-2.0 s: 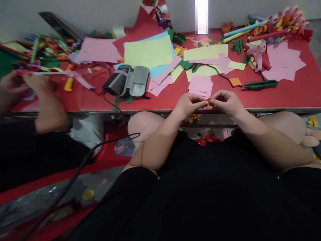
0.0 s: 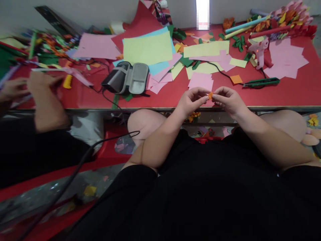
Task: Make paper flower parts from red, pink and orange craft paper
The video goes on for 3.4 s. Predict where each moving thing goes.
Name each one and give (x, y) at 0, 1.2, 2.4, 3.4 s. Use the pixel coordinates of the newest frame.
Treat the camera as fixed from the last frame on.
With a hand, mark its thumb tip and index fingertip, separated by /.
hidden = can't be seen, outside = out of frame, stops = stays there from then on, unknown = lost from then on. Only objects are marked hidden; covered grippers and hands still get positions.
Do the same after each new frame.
right hand: (210, 96)/(215, 96) (206, 100)/(209, 100) (213, 98)/(211, 100) (213, 97)/(214, 98)

